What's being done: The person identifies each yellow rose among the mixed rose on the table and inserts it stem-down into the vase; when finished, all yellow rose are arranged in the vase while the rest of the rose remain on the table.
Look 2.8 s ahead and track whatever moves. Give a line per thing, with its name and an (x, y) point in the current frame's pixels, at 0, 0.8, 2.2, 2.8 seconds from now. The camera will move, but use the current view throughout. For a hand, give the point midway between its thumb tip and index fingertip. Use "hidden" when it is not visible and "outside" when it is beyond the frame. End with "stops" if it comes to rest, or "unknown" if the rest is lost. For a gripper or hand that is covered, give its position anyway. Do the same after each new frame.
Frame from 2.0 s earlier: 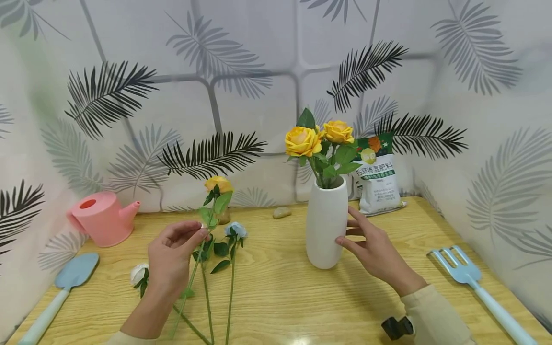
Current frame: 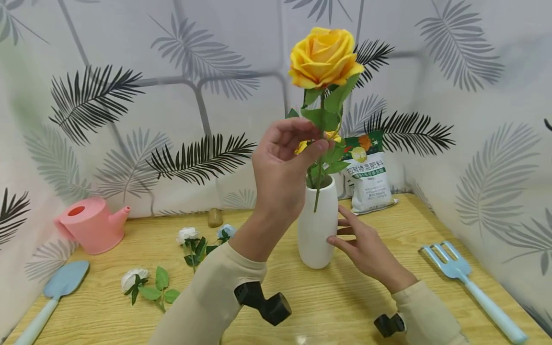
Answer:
yellow rose with green stem: (323, 96) (339, 95) (359, 150) (339, 168)
left hand: (318, 139) (327, 131) (327, 177) (321, 188)

